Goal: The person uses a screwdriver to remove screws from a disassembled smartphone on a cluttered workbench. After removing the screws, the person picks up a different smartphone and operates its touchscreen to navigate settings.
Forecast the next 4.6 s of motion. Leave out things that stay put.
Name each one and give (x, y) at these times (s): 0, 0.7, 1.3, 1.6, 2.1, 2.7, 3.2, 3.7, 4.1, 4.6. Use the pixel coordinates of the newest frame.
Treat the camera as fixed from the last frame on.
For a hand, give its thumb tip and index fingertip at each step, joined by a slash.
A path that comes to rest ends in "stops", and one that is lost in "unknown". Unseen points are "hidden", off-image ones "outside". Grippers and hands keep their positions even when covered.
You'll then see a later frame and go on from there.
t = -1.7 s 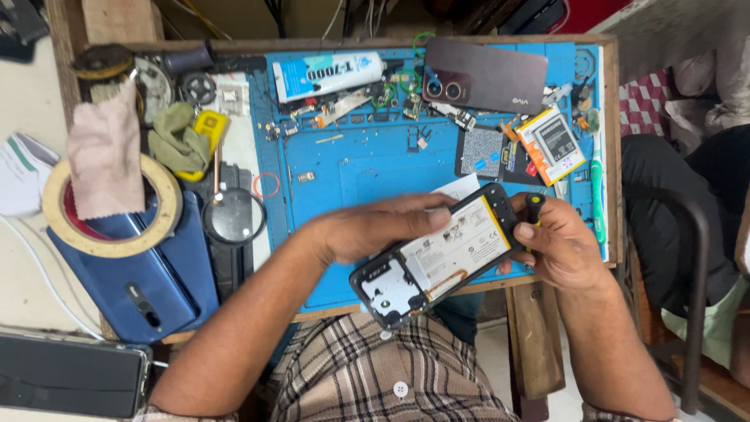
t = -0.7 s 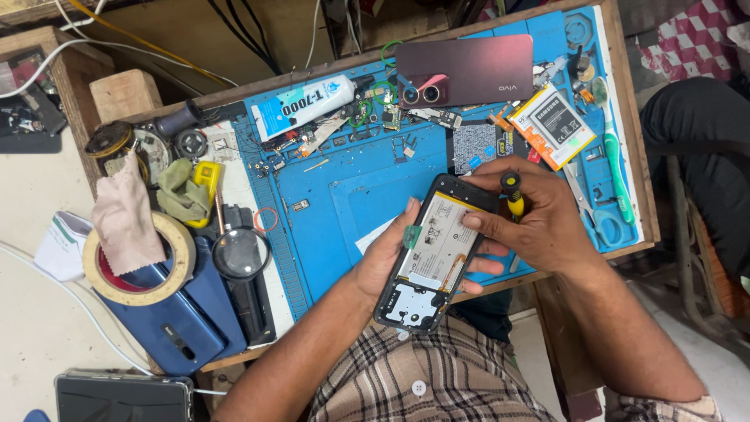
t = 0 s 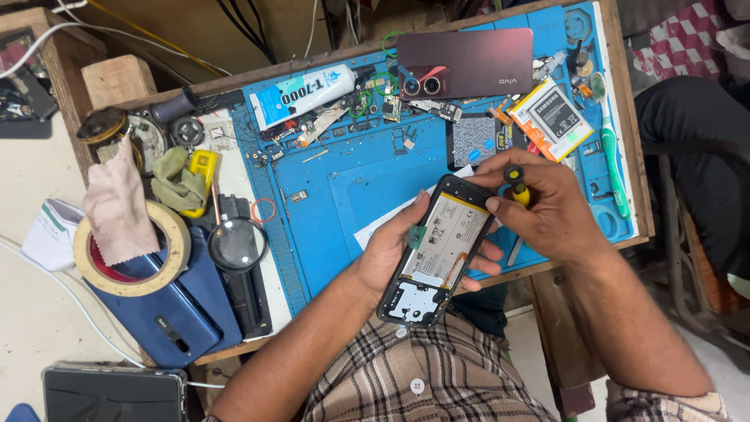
disassembled black smartphone: (437, 251) (437, 258) (433, 261) (429, 259) (414, 239) (402, 233) stops
yellow and black screwdriver: (519, 191) (526, 191) (518, 192) (531, 210) (509, 209) (542, 184) (506, 205) (504, 201) (486, 205) (478, 209)
left hand: (419, 189)/(488, 227) (426, 195)/(494, 229) (427, 199)/(489, 231) (435, 207)/(468, 241) (416, 295)/(395, 211) (424, 276)/(394, 194) (462, 246)/(433, 184) stops
right hand: (495, 200)/(478, 183) (489, 208)/(481, 194) (482, 210)/(483, 201) (492, 222)/(491, 211) (473, 213)/(479, 205) (530, 192)/(533, 171) (487, 210)/(552, 201) (485, 207)/(546, 196) (480, 219)/(518, 195) (471, 219)/(504, 203)

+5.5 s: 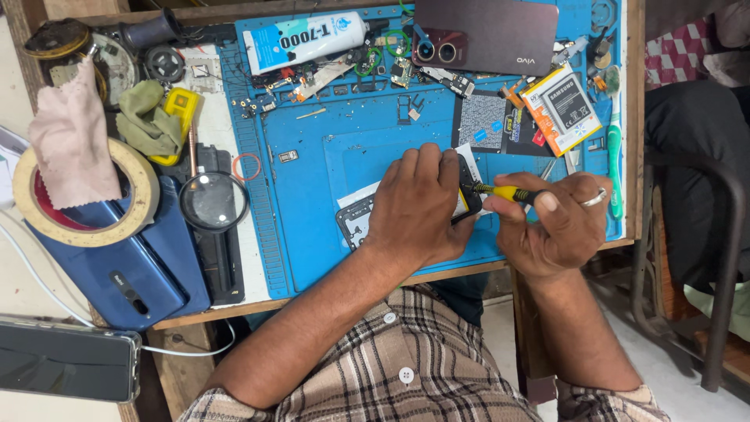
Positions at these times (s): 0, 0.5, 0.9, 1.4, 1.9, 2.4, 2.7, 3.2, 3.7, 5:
yellow and black screwdriver: (507, 192) (509, 188) (512, 187) (514, 187) (511, 188) (560, 174) (667, 162) (639, 174) (634, 180) (731, 111)
left hand: (470, 219)/(449, 163) (469, 217)/(449, 162) (471, 219)/(449, 157) (471, 220)/(450, 156) (471, 219)/(449, 155) (472, 220)/(450, 152) (470, 228)/(459, 146) (465, 231)/(462, 183) (466, 243)/(474, 178) (581, 175)/(577, 150)
right hand: (490, 190)/(540, 189) (498, 195)/(548, 186) (502, 190)/(554, 187) (496, 192)/(547, 179) (496, 192)/(542, 179) (542, 183)/(608, 169) (665, 178)/outside (641, 180)/(710, 166) (639, 187)/(700, 172) (713, 122)/outside

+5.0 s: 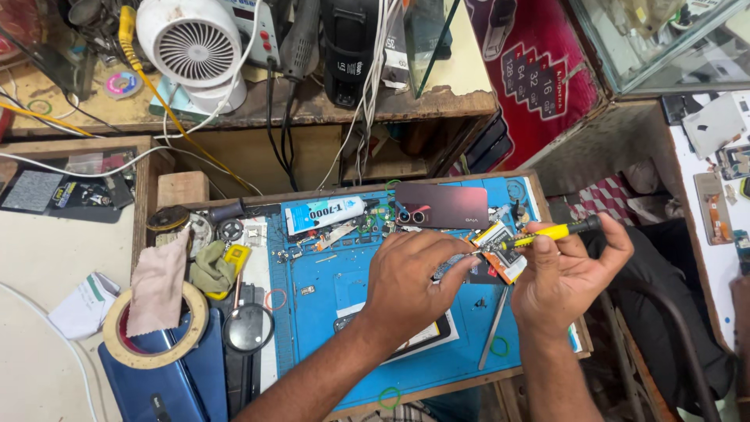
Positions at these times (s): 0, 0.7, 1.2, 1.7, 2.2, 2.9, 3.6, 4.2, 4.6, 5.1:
yellow and black screwdriver: (553, 233) (530, 241) (598, 264) (423, 251) (371, 242) (380, 239) (430, 252) (435, 270) (444, 262) (450, 273)
left hand: (472, 268)/(465, 255) (468, 276)/(476, 244) (364, 283)/(361, 244) (298, 305)/(292, 274) (317, 296)/(316, 267) (313, 287)/(316, 284) (343, 288)/(342, 282) (375, 297)/(381, 289) (389, 307)/(382, 284) (387, 293)/(384, 289)
right hand: (543, 239)/(595, 223) (520, 249)/(576, 227) (606, 267)/(641, 262) (419, 260)/(451, 241) (370, 251)/(388, 227) (380, 247)/(400, 222) (422, 260)/(460, 242) (430, 278)/(469, 259) (438, 266)/(478, 251) (440, 276)/(487, 267)

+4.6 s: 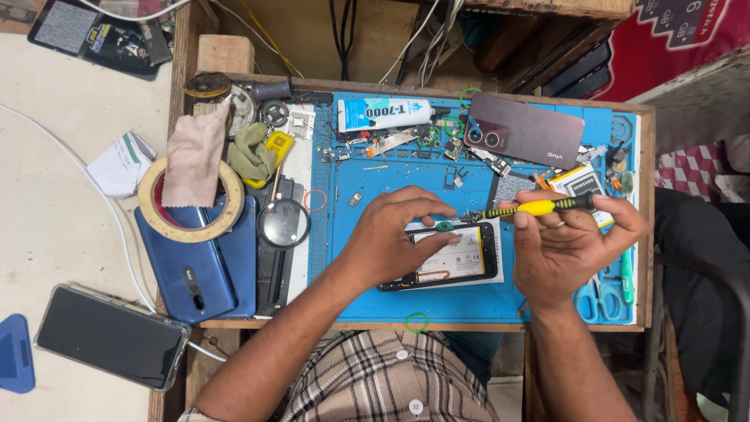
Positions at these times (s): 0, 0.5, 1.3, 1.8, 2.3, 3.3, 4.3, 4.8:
yellow and black screwdriver: (534, 207) (546, 223) (543, 225) (538, 227) (543, 223) (522, 224) (519, 231) (534, 239)
left hand: (454, 243)/(452, 217) (454, 227)/(452, 222) (456, 231)/(458, 224) (456, 232)/(460, 226) (460, 230)/(461, 225) (453, 236)/(453, 227) (460, 239)/(457, 230) (473, 262)/(476, 211)
right hand: (524, 210)/(586, 204) (530, 223)/(601, 227) (528, 226)/(599, 226) (527, 230)/(596, 229) (529, 226)/(602, 226) (496, 232)/(569, 224) (496, 238)/(561, 231) (516, 239)/(595, 242)

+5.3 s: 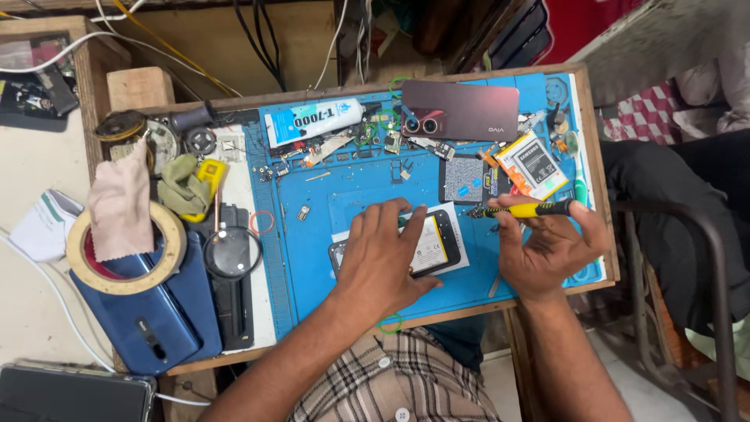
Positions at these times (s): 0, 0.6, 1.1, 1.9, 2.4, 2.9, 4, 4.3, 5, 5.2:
yellow and black screwdriver: (523, 210) (504, 214) (481, 221) (470, 224) (473, 225) (477, 225) (484, 216) (479, 220) (522, 215) (499, 213)
left hand: (437, 287)/(420, 207) (441, 278)/(426, 207) (443, 273)/(430, 210) (439, 272)/(427, 213) (438, 276)/(426, 214) (441, 274)/(427, 214) (446, 271)/(434, 208) (448, 272)/(435, 208) (447, 278)/(432, 210) (448, 278)/(433, 209)
right hand: (504, 212)/(566, 202) (483, 217)/(538, 208) (466, 235)/(513, 221) (458, 234)/(498, 221) (463, 233)/(506, 219) (463, 240)/(506, 225) (470, 232)/(515, 210) (471, 231)/(512, 212) (500, 215)/(533, 194) (488, 217)/(500, 171)

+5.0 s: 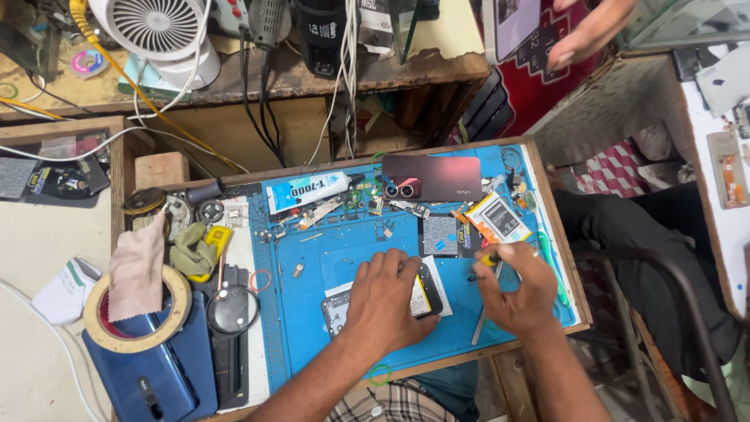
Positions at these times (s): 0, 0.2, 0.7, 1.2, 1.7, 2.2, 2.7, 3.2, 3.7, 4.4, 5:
yellow and black screwdriver: (486, 260) (474, 262) (456, 266) (450, 273) stops
silver smartphone with lit screen: (513, 18) (513, 18) (513, 18) (513, 18) (486, 19) (364, 223) (339, 195) (416, 150) (419, 146) (415, 148) (424, 150)
left hand: (433, 324)/(415, 262) (434, 325)/(415, 262) (436, 326)/(418, 262) (439, 324)/(413, 253) (437, 283)/(415, 223) (319, 199)/(387, 181) (319, 183)/(371, 163) (368, 118)/(422, 109) (369, 116)/(426, 109) (371, 120)/(419, 110) (382, 116)/(430, 111)
right hand: (468, 262)/(488, 240) (465, 266)/(469, 226) (453, 267)/(461, 216) (438, 122)/(538, 3) (432, 97)/(486, 41) (361, 275)/(391, 216) (329, 244)/(331, 156) (425, 188)/(443, 147) (429, 161)/(419, 124) (448, 150)/(437, 124) (410, 152)/(418, 100)

